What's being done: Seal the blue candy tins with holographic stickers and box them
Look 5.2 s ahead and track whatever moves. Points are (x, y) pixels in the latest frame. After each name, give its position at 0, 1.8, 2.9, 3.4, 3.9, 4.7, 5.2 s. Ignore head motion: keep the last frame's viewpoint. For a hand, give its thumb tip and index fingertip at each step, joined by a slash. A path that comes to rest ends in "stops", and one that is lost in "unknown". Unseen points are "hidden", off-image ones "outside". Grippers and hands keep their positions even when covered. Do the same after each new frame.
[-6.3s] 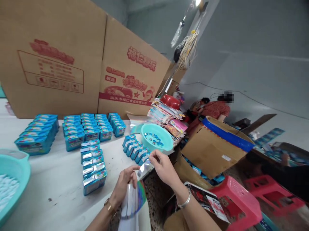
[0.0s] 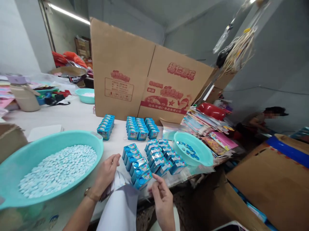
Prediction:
holographic sticker sheet: (120, 202) hidden (127, 195) (130, 192) (122, 211) (124, 227) (116, 218)
holographic sticker strip: hidden (162, 183) (136, 163) (136, 163) (139, 162) (139, 162) hidden
holographic sticker strip: hidden hidden hidden hidden hidden (135, 210) (141, 184)
right hand: (154, 183)/(152, 175) (167, 208)/(165, 206) (142, 158)/(143, 162) (141, 158)/(142, 161) (146, 166)/(144, 160) (144, 204)/(138, 202) (148, 175)/(148, 181)

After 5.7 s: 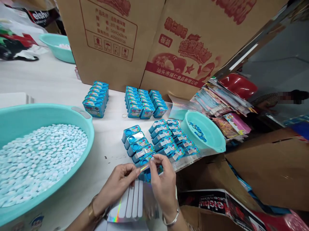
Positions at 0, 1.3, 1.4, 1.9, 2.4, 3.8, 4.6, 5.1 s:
holographic sticker sheet: (129, 209) outside outside outside outside (134, 218) outside outside
holographic sticker strip: (144, 167) (149, 162) (149, 162) (149, 162) (149, 162) (149, 162) hidden hidden
holographic sticker strip: hidden hidden hidden outside outside (150, 174) (155, 177) (155, 177)
left hand: (142, 168)/(134, 182) (139, 191)/(135, 199) (143, 199)/(140, 195) (151, 210)/(143, 217) (148, 205)/(138, 213) (148, 177)/(143, 192) (146, 204)/(145, 196) (152, 206)/(147, 218)
right hand: (153, 162)/(152, 158) (153, 209)/(149, 198) (148, 217)/(144, 208) (159, 224)/(155, 219) (157, 218)/(152, 214) (159, 168)/(157, 170) (163, 223)/(157, 213) (168, 222)/(161, 215)

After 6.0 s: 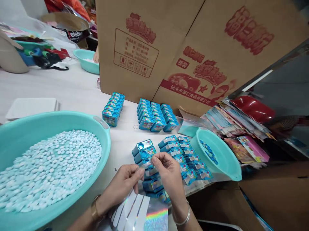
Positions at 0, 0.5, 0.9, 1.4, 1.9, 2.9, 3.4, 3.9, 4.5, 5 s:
holographic sticker sheet: (138, 215) (140, 199) (132, 201) outside outside (142, 215) (138, 186) (138, 191) outside outside
holographic sticker strip: hidden hidden hidden hidden hidden (150, 171) (144, 157) stops
left hand: (146, 169)/(144, 182) (144, 162)/(142, 177) (145, 162)/(140, 176) (161, 220)/(155, 228) outside (149, 176)/(144, 187) (141, 154)/(135, 167) (144, 156)/(134, 166) (162, 224)/outside outside
right hand: (154, 157)/(153, 161) (155, 155)/(153, 159) (155, 156)/(155, 155) (180, 225)/(168, 214) outside (157, 161)/(157, 166) (151, 149)/(151, 152) (152, 149)/(152, 149) (170, 223)/(165, 213) outside

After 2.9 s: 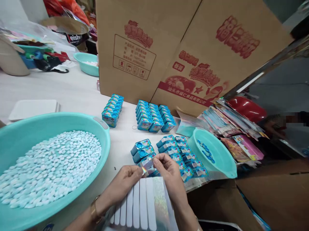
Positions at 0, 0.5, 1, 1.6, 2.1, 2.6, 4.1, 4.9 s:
holographic sticker sheet: (140, 207) (137, 182) (137, 188) outside outside outside outside (139, 208)
holographic sticker strip: (147, 167) (143, 155) stops
holographic sticker strip: hidden hidden hidden hidden hidden hidden outside (146, 165)
left hand: (146, 172)/(142, 183) (139, 153)/(134, 164) (142, 155)/(133, 164) (158, 213)/(145, 221) outside outside outside (143, 165)/(140, 178)
right hand: (154, 157)/(154, 163) (149, 147)/(149, 151) (150, 148)/(150, 148) (166, 212)/(161, 204) outside outside outside (154, 158)/(153, 163)

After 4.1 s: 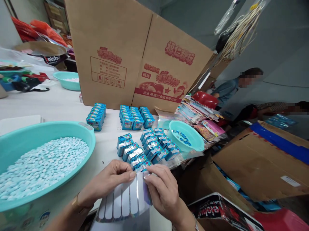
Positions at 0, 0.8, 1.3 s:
holographic sticker sheet: (123, 204) (119, 173) (120, 159)
holographic sticker strip: (141, 189) (124, 146) (121, 137)
left hand: (136, 173)/(124, 182) (121, 146)/(120, 157) (116, 137)/(115, 146)
right hand: (152, 182)/(146, 180) (128, 140)/(129, 144) (125, 132)/(125, 134)

